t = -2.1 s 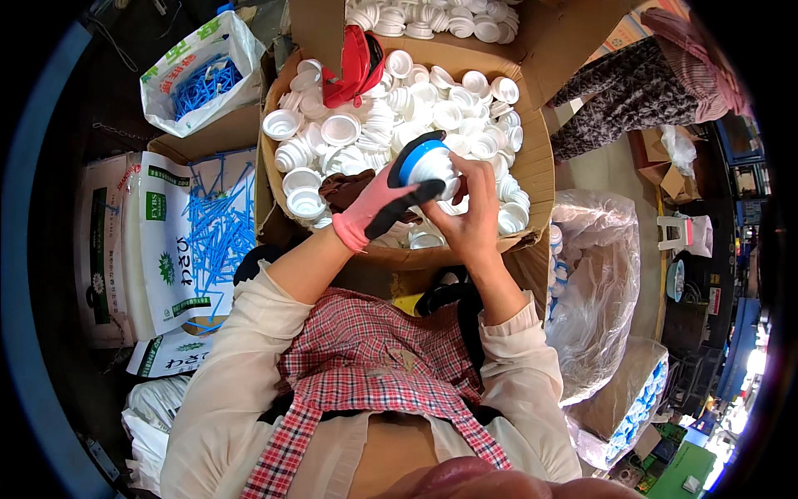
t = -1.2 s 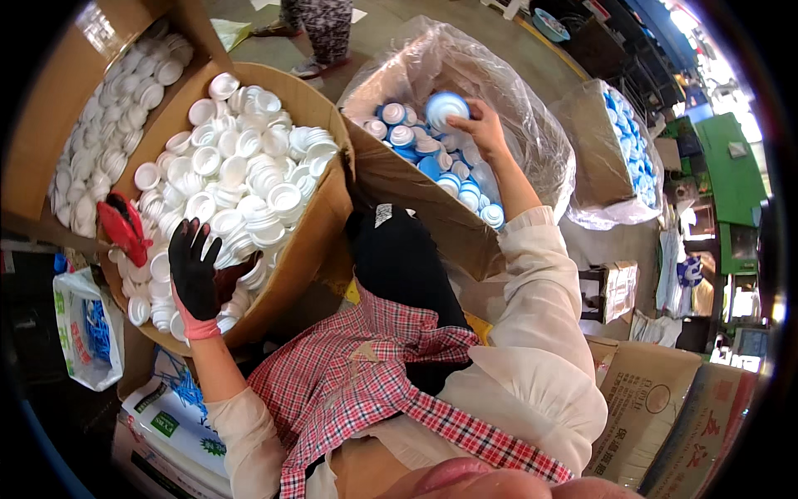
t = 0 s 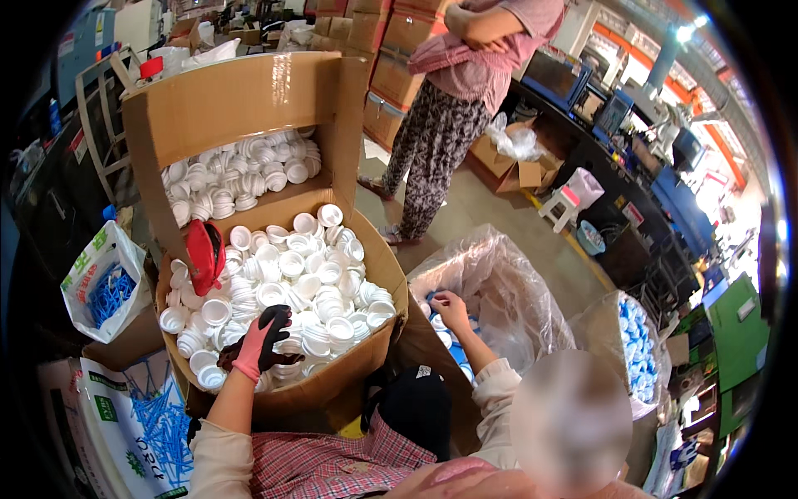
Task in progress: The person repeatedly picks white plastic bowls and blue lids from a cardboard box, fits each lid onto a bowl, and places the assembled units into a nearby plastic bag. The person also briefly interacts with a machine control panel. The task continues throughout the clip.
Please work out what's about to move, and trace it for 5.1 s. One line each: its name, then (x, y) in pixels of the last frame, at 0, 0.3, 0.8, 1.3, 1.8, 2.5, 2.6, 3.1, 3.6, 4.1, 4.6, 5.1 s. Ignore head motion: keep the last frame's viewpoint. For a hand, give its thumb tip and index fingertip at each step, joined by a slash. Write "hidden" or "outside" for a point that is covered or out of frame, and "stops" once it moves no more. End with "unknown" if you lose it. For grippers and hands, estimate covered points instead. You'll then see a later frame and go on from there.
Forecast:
bunch of blue plastic sticks: (162, 430) (162, 430) (162, 430) (162, 430) (162, 430) (162, 430) (162, 430) (162, 430) (162, 430) (162, 430) (162, 430) (165, 411)
left hand: (286, 320)/(287, 311) (286, 331)/(287, 317) (304, 348)/(309, 343) (318, 338)/(318, 338) (327, 346)/(324, 334) (334, 357)/(329, 341) (334, 355)/(328, 340) (327, 350)/(327, 337) (333, 350)/(338, 332) (328, 338)/(324, 329) (168, 414)/(149, 419) (203, 405)/(179, 410)
right hand: (430, 304)/(433, 298) (321, 363)/(312, 348) (290, 374)/(286, 368) (303, 370)/(313, 366) (307, 366)/(319, 362) (310, 367)/(320, 364) (308, 367)/(317, 364) (304, 365)/(312, 361) (307, 362)/(314, 359) (307, 364)/(307, 360) (296, 406)/(277, 381) (304, 397)/(290, 384)

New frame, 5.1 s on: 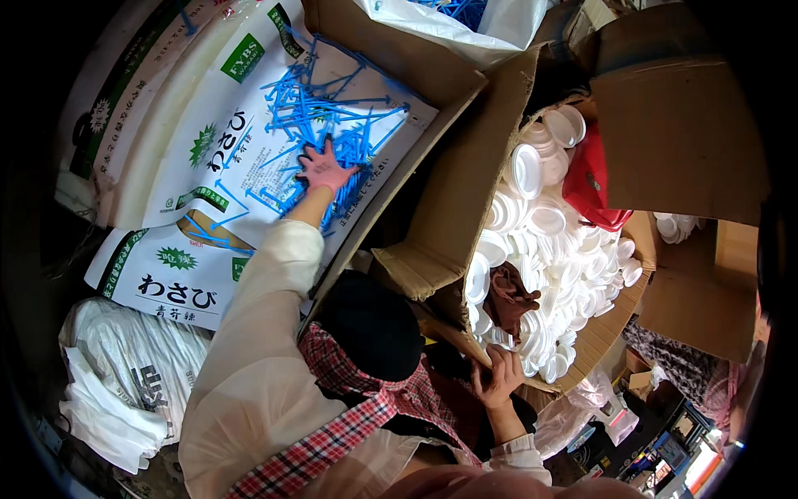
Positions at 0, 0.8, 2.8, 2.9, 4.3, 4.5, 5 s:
brown cloth: (510, 297) (510, 297) (510, 297) (510, 297) (574, 392) (577, 411) (564, 390)
bunch of blue plastic sticks: (322, 143) (354, 167) hidden hidden hidden hidden hidden
blue plastic lid: hidden hidden hidden hidden (606, 417) (595, 424) (568, 439)
blue plastic lid: hidden hidden hidden hidden hidden (559, 351) (529, 296)
left hand: (358, 169)/(326, 139) (363, 106)/(366, 80) (401, 75)/(399, 64) (405, 86)/(404, 75) (584, 306)/(590, 314) (585, 301)/(584, 328) (541, 285)/(553, 254)
right hand: (478, 361)/(490, 348) (474, 355)/(488, 348) (469, 370)/(482, 368) (461, 375)/(474, 370) (537, 360)/(556, 360) (538, 371)/(559, 374) (558, 365)/(565, 351)

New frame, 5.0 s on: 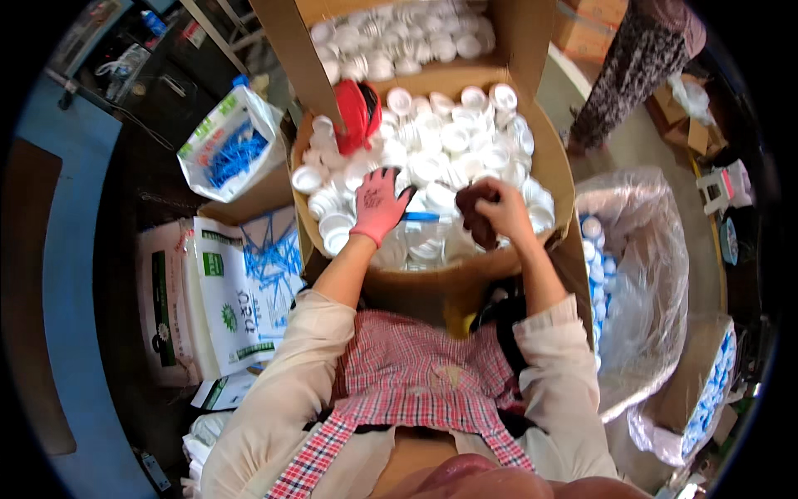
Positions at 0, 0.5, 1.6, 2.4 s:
brown cloth: (478, 212) (462, 213) (417, 192) (408, 248)
blue plastic lid: (374, 207) (378, 208) (402, 212) (387, 190)
left hand: (410, 191)/(396, 170) (378, 190)/(375, 180) (389, 183)/(402, 177) (351, 161)/(413, 160)
right hand: (480, 206)/(472, 194) (464, 208)/(457, 192) (422, 205)/(409, 182) (487, 192)/(501, 190)

